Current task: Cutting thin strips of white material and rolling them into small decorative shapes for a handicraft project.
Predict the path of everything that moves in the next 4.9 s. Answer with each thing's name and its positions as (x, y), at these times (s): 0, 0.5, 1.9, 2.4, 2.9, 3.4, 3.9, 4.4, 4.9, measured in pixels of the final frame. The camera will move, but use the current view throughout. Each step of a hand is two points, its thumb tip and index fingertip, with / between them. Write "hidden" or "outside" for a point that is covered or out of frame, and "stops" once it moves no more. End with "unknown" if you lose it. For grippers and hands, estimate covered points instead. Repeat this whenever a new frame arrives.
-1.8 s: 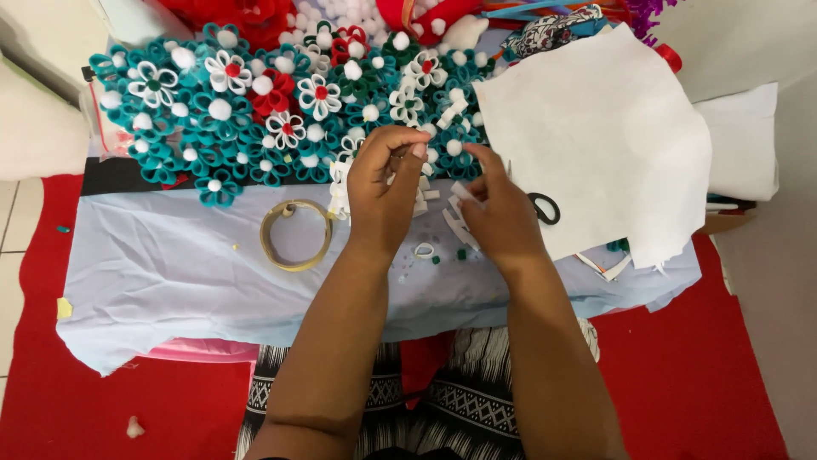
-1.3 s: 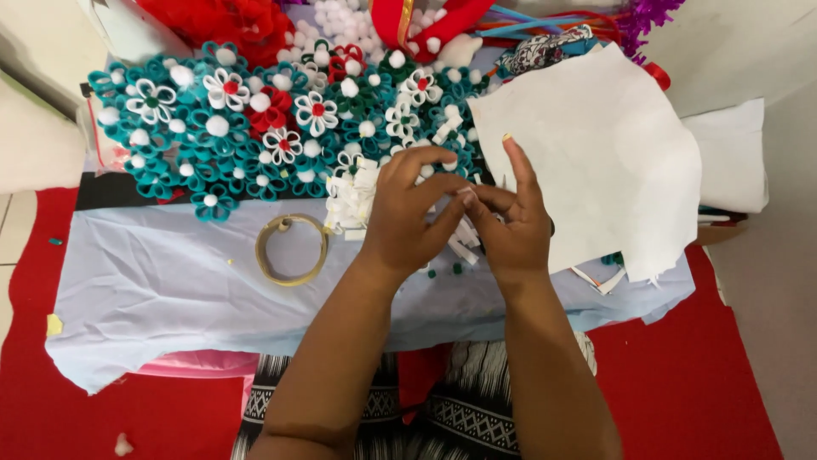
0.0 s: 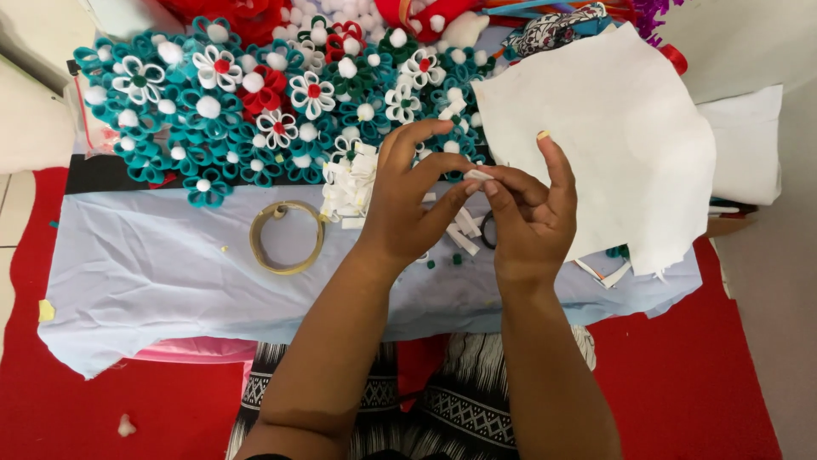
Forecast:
small white felt strip: (479, 176) (474, 176) (488, 196) (484, 194) (463, 175) stops
left hand: (479, 177)/(475, 167) (471, 171)/(462, 181) (486, 194)/(478, 195) (484, 196)/(478, 196) (472, 175)/(472, 174) (463, 170)/(465, 173) (468, 172)/(464, 177) (462, 167)/(467, 167) (475, 176)/(470, 168)
right hand: (487, 185)/(547, 138) (484, 187)/(534, 144) (491, 199)/(491, 203) (489, 193)/(490, 201) (468, 187)/(475, 181) (469, 183)/(466, 182) (478, 183)/(475, 182) (473, 181)/(467, 181) (481, 181)/(476, 182)

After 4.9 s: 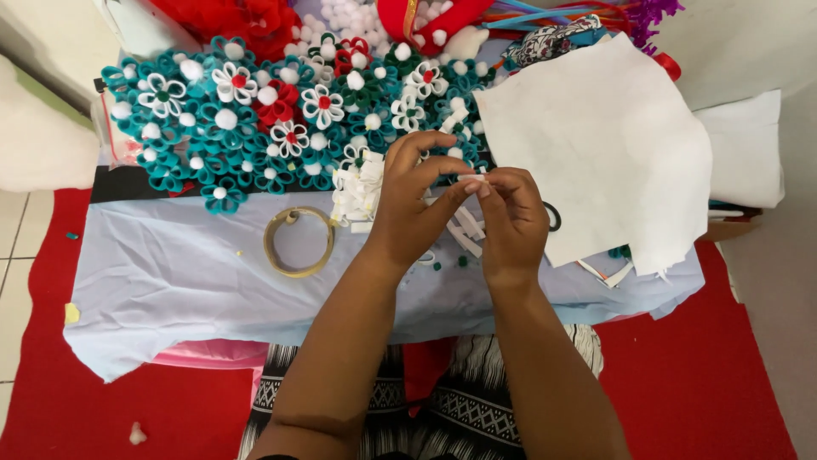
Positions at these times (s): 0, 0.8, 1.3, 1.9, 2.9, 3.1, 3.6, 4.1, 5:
small white felt strip: hidden hidden hidden hidden hidden hidden (471, 221) (473, 211) (480, 181)
left hand: (479, 179)/(474, 171) (473, 175)/(473, 175) (474, 175)/(476, 175) (477, 187)/(479, 192) (477, 190)/(463, 188) (485, 194)/(464, 195) (452, 166)/(456, 174) (374, 157)/(364, 168) (472, 182)/(468, 181)
right hand: (485, 185)/(480, 185) (482, 186)/(477, 183) (489, 184)/(479, 187) (483, 187)/(482, 191) (504, 182)/(493, 181) (495, 184)/(484, 185) (500, 173)/(494, 174) (467, 218)/(473, 208) (481, 191)/(490, 181)

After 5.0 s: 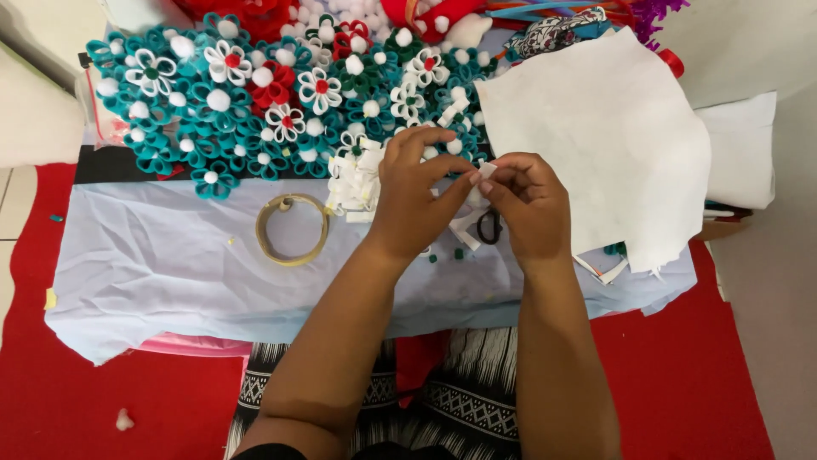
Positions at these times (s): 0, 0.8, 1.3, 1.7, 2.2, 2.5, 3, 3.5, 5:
small white felt strip: (485, 171) (470, 209) stops
small white felt strip: hidden (457, 209) (457, 209) (457, 209) (457, 209) (469, 199) (490, 179) (476, 179) (474, 178)
left hand: (476, 172)/(473, 171) (427, 147)/(435, 125) (469, 172)/(492, 168) (435, 151)/(461, 147) (443, 154)/(464, 151) (445, 154)/(466, 150) (466, 171)/(474, 149) (469, 178)/(474, 146) (469, 170)/(467, 143)
right hand: (484, 182)/(494, 171) (483, 178)/(475, 176) (474, 180)/(466, 182) (482, 179)/(483, 175) (471, 202)/(471, 162) (451, 218)/(459, 170) (503, 177)/(538, 134) (482, 182)/(520, 141) (484, 181)/(512, 139)

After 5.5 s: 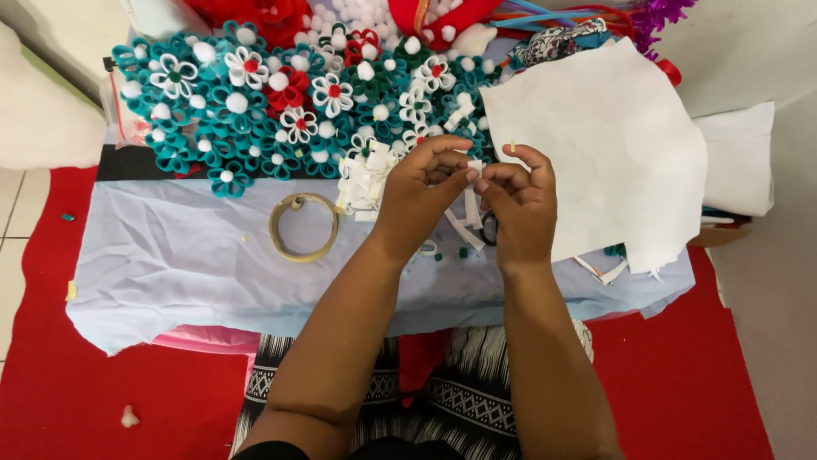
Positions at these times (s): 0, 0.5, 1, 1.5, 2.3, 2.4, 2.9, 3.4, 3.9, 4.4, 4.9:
black-handled scissors: (493, 224) (493, 224) (493, 224) (493, 224) (521, 209) (519, 208) (473, 190) (460, 195) (459, 194) (457, 192) (467, 191)
small white felt strip: (475, 170) (483, 182) (483, 179) (463, 166) (451, 158) (450, 156) (437, 138) stops
left hand: (472, 175)/(467, 146) (483, 188)/(481, 159) (485, 185)/(488, 165) (451, 161)/(449, 150) (449, 162)/(455, 135) (447, 162)/(455, 132) (437, 152)/(431, 112) (439, 158)/(431, 112) stops
right hand: (481, 182)/(507, 150) (498, 172)/(509, 152) (496, 178)/(515, 152) (495, 200)/(520, 153) (524, 231)/(549, 181) (522, 233)/(543, 180) (459, 204)/(499, 141) (449, 212)/(482, 148) (449, 215)/(482, 148) (447, 214)/(482, 150) (454, 209)/(488, 147)

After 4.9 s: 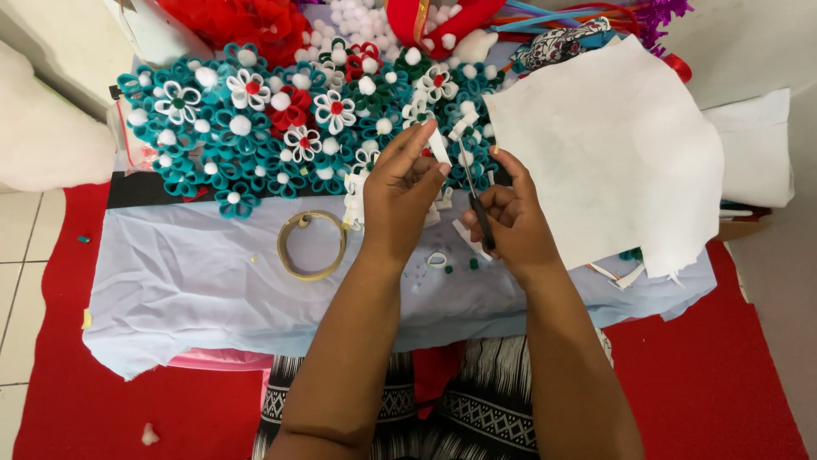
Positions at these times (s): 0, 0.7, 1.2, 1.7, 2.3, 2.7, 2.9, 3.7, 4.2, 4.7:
black-handled scissors: (474, 197) (471, 194) (472, 194) (475, 191) (483, 197) (476, 196) (475, 196) (479, 195) (478, 194) (531, 167)
small white felt strip: (438, 147) (452, 152) (453, 153) (456, 152) (457, 153) (459, 154) (457, 152) (465, 158) (464, 158) (479, 175)
left hand: (442, 167)/(428, 122) (456, 175)/(445, 126) (457, 175)/(448, 126) (458, 177)/(450, 125) (460, 178)/(449, 126) (461, 178)/(451, 128) (460, 178)/(450, 127) (469, 182)/(462, 130) (467, 183)/(459, 131) (467, 192)/(471, 137)
right hand: (461, 216)/(494, 150) (460, 214)/(497, 146) (460, 212)/(498, 146) (465, 211)/(505, 144) (471, 218)/(507, 146) (467, 216)/(498, 147) (463, 215)/(494, 147) (465, 211)/(499, 147) (466, 211)/(501, 149) (492, 190)/(559, 134)

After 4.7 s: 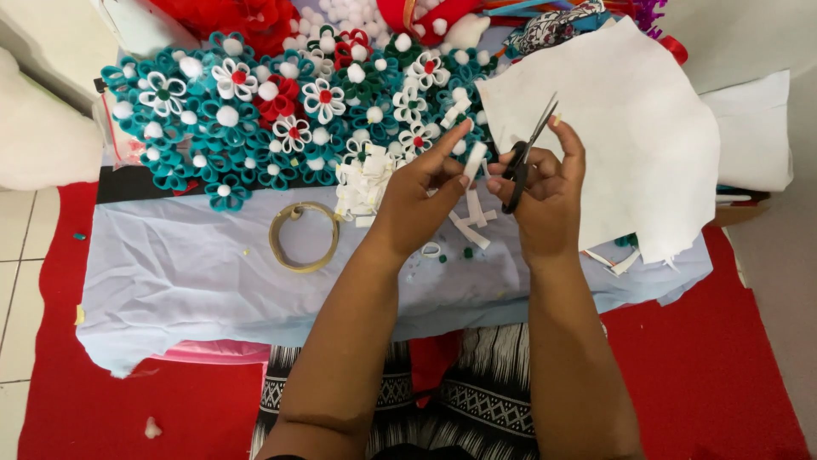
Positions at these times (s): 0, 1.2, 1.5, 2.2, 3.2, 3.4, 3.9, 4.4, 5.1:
black-handled scissors: (526, 153) (525, 158) (494, 164) (453, 191) (454, 188) (454, 189) (461, 190) (462, 186) (475, 181)
small white felt strip: (474, 162) (475, 172) (452, 153) (427, 140) (428, 136) (430, 139) (434, 141) (441, 144) (441, 143)
left hand: (462, 180)/(465, 124) (469, 176)/(479, 158) (452, 159)/(454, 136) (430, 151)/(424, 116) (429, 152)/(422, 114) (433, 154)/(425, 113) (436, 157)/(427, 114) (445, 163)/(434, 117) (445, 163)/(433, 113)
right hand: (487, 178)/(554, 120) (480, 172)/(542, 141) (460, 189)/(513, 137) (443, 215)/(470, 144) (442, 213)/(469, 146) (442, 213)/(472, 143) (447, 213)/(479, 137) (447, 207)/(481, 135) (457, 200)/(498, 133)

